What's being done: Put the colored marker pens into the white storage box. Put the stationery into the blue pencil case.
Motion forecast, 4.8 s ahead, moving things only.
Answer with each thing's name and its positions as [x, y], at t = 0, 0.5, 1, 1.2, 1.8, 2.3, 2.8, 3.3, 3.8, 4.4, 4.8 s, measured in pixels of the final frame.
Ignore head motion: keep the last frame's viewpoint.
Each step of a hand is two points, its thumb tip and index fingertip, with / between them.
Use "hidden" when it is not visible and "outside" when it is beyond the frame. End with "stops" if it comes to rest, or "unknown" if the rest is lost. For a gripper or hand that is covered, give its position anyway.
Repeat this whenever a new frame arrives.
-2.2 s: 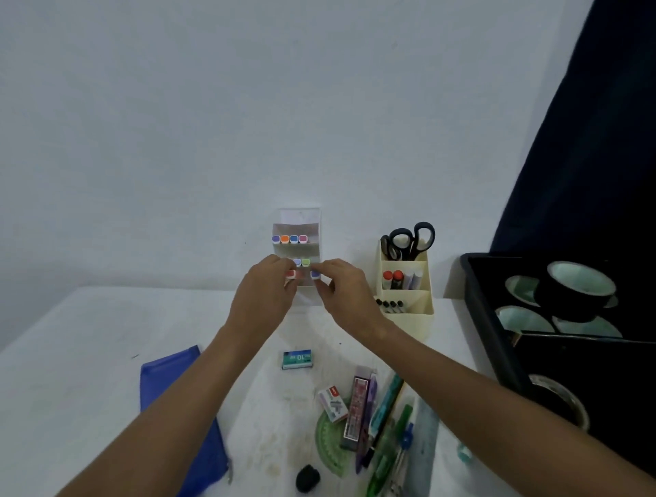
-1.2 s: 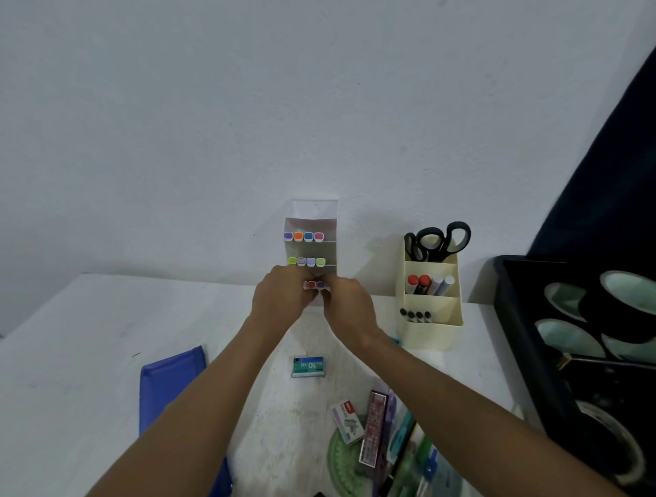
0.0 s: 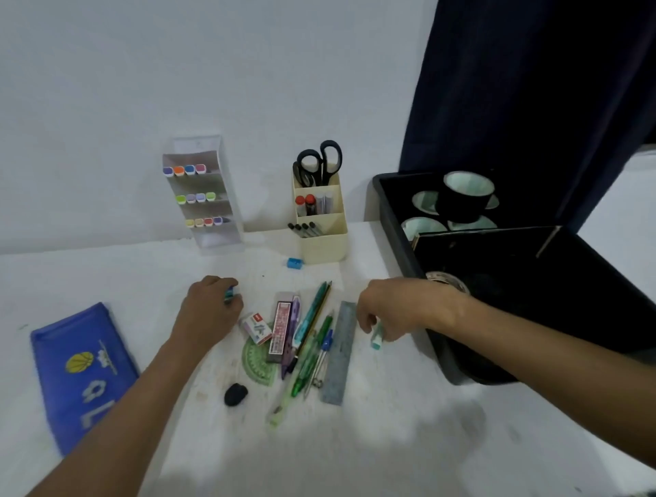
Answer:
teal-capped marker: [377, 337] [353, 314] [231, 210] [233, 201] [224, 219] stops
blue mesh pencil case: [84, 377] [84, 377] [84, 377] [84, 377] [84, 377] [84, 377] [84, 377] [84, 387] [235, 300] [368, 288] [390, 301]
blue-green eraser: [230, 294] [227, 295] [217, 295] [212, 295] [199, 295] [196, 296] [174, 299] [190, 310] stops
translucent gray-blue ruler: [339, 353] [339, 353] [339, 353] [339, 353] [339, 353] [339, 353] [339, 353] [339, 353] [339, 353] [339, 353] [337, 386]
left hand: [235, 298]/[232, 283] [235, 295]/[230, 282] [209, 291]/[206, 289] [208, 292]/[206, 286] [208, 292]/[207, 285] [209, 291]/[206, 280] [162, 283]/[162, 269] [34, 390]/[32, 382] [209, 300]/[218, 290] [332, 296]/[348, 297] [356, 320]/[346, 292]
right hand: [388, 333]/[365, 326] [358, 314]/[347, 310] [228, 214]/[227, 203] [227, 204]/[229, 194] [213, 221]/[222, 213] [217, 221]/[224, 212] [187, 282]/[189, 283] [94, 378]/[106, 372] [254, 287]/[236, 255] [384, 260]/[366, 245] [378, 267]/[368, 257]

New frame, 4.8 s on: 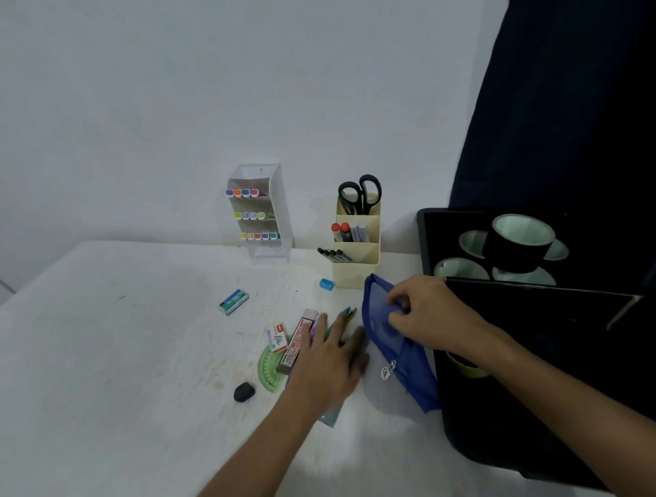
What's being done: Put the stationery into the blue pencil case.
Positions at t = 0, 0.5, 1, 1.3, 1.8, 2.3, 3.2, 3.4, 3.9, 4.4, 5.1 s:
blue mesh pencil case: [399, 341] [387, 334] [374, 334] [371, 341] [366, 340] [365, 340] [366, 333] [367, 335] [369, 337] [361, 335] [361, 333]
white and red eraser: [277, 337] [242, 351] [243, 350] [243, 350] [243, 344] [230, 338] stops
translucent gray-blue ruler: [332, 412] [309, 388] [308, 360] [308, 360] [308, 360] [308, 360] [311, 320] [327, 304] [343, 318] [359, 331] [359, 331]
dark green pen: [288, 371] [288, 371] [288, 371] [288, 371] [288, 371] [288, 371] [288, 371] [288, 371] [286, 370] [284, 370] [294, 327]
green protractor: [271, 369] [254, 364] [251, 367] [250, 369] [250, 369] [250, 369] [250, 369] [250, 369] [250, 369] hidden hidden
small blue sharpener: [327, 284] [327, 284] [299, 293] [280, 299] stops
left hand: [365, 352]/[364, 321] [320, 320]/[306, 307] [313, 290]/[310, 298] [268, 291]/[267, 283] [247, 340]/[225, 325] [284, 344]/[275, 344] [298, 287]/[297, 309] [308, 279]/[319, 290] [346, 310]/[344, 314] [283, 360]/[277, 363] [292, 321]/[293, 320]
right hand: [388, 305]/[383, 292] [379, 304]/[371, 288] [372, 310]/[371, 288] [369, 318]/[383, 330] [370, 317]/[371, 313] [369, 314]/[366, 303] [372, 312]/[373, 313] [372, 311]/[370, 317] [375, 310]/[372, 321] [367, 314]/[365, 314] [374, 311]/[366, 309]

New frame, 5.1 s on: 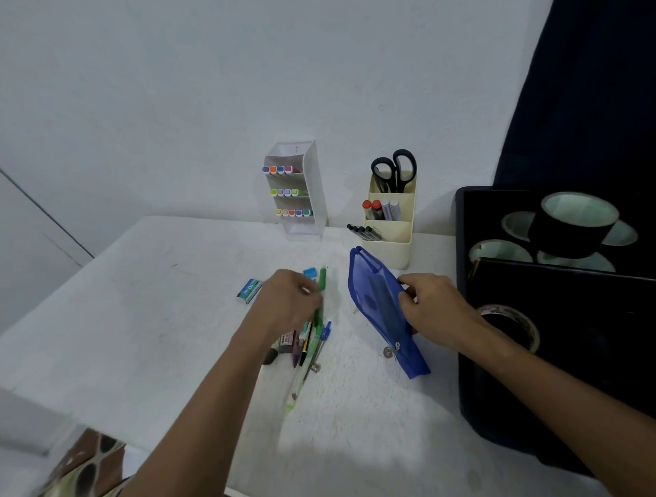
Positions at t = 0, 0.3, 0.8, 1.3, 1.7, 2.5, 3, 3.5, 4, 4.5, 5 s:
dark green pen: [320, 298] [373, 297] [394, 309] stops
pale green pen: [302, 370] [302, 370] [302, 370] [303, 369] [329, 321] [389, 313] stops
yellow and black pencil: [306, 345] [306, 345] [306, 345] [306, 345] [306, 345] [306, 345] [306, 345] [318, 321] [326, 368] [328, 362] [361, 315]
turquoise pen: [304, 331] [304, 331] [304, 331] [304, 331] [304, 331] [304, 331] [312, 298] [323, 293] [341, 314] stops
left hand: [318, 293]/[320, 292] [367, 292]/[372, 298] [332, 305]/[336, 302] [320, 370]/[304, 366] [332, 321]/[330, 321] [317, 289]/[318, 281] [327, 309]/[308, 306] [325, 300]/[313, 301] [338, 298]/[331, 309] [330, 364]/[318, 362] [365, 311]/[352, 330]
right hand: [399, 288]/[393, 287] [402, 287]/[397, 291] [397, 290]/[391, 287] [397, 294]/[387, 272] [398, 292]/[388, 279] [399, 292]/[389, 287] [398, 292]/[389, 284] [400, 291]/[392, 287] stops

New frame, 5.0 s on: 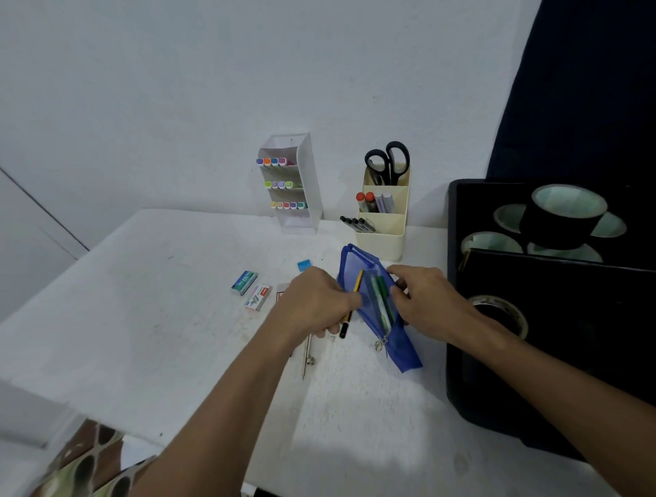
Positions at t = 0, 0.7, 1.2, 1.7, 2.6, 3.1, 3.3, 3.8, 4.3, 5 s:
yellow and black pencil: [352, 304] [375, 299] stops
turquoise pen: [335, 307] [335, 307] [334, 306] [367, 305] [381, 295] [381, 295] [381, 295] hidden hidden hidden
metal compass with blue top: [309, 354] [309, 354] [309, 354] [309, 354] [305, 349] [314, 315] [330, 306] [372, 284] [378, 306] [378, 306]
purple pen: [289, 346] [289, 346] [289, 346] [289, 346] [289, 346] [289, 346] [289, 346] [289, 346] [289, 346] [292, 320]
left hand: [355, 300]/[342, 319] [330, 296]/[324, 295] [340, 306]/[326, 307] [372, 291]/[365, 303] [312, 315]/[305, 318] [320, 293]/[314, 298] [341, 265]/[347, 272] [359, 247]/[364, 262] [347, 264]/[350, 256] [299, 309]/[285, 314]
right hand: [391, 281]/[384, 280] [391, 280]/[383, 276] [391, 280]/[377, 265] [395, 280]/[380, 273] [386, 283]/[377, 271] [387, 281]/[378, 263] [387, 281]/[377, 262] [391, 280]/[381, 276] [389, 281]/[378, 273] [384, 282]/[375, 260]

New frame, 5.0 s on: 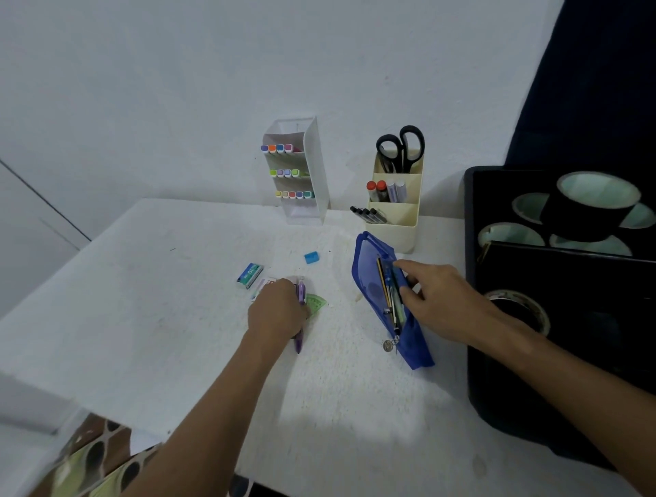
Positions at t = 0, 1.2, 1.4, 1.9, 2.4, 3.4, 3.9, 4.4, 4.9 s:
purple pen: [300, 316] [392, 277] [392, 277] [392, 277] [392, 277] [392, 277] [392, 277] hidden hidden
pink-labeled pencil lead box: [291, 294] [291, 294] [291, 294] [288, 305] [368, 276] [379, 295] stops
green protractor: [313, 305] [313, 305] [313, 305] [313, 305] [313, 305] [313, 305] [305, 306] [355, 282] [381, 296]
left hand: [307, 303]/[292, 308] [332, 269]/[327, 260] [295, 289]/[291, 281] [300, 299]/[288, 296] [373, 263]/[374, 273] [301, 295]/[293, 279] [301, 312]/[291, 313] [351, 274]/[354, 276] [360, 282]/[353, 282]
right hand: [398, 277]/[388, 253] [401, 279]/[394, 271] [398, 280]/[391, 272] [397, 280]/[391, 271] [397, 280]/[389, 271] [396, 278]/[388, 268] [397, 279]/[387, 261] [397, 279]/[388, 271] [399, 279]/[389, 274]

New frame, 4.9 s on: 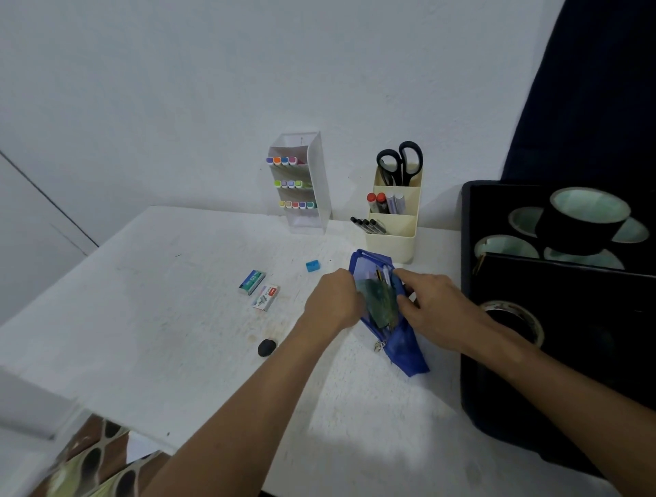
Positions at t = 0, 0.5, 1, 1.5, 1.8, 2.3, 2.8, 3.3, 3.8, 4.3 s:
black rounded eraser: [266, 347] [266, 347] [272, 341] [353, 272] [361, 272] [374, 271] [374, 271] [374, 271] hidden hidden
left hand: [359, 290]/[353, 290] [291, 301]/[289, 288] [276, 342]/[273, 334] [365, 272]/[357, 269] [372, 266]/[365, 265] [318, 258]/[315, 243] [325, 272]/[317, 257] [376, 290]/[373, 285] [365, 283]/[367, 288] [356, 280]/[347, 273]
right hand: [396, 288]/[387, 283] [394, 289]/[385, 275] [391, 290]/[381, 266] [390, 288]/[381, 265] [392, 286]/[383, 272] [391, 288]/[385, 271] [393, 288]/[387, 276] [395, 286]/[385, 275] [399, 288]/[388, 269] [379, 297]/[379, 266]

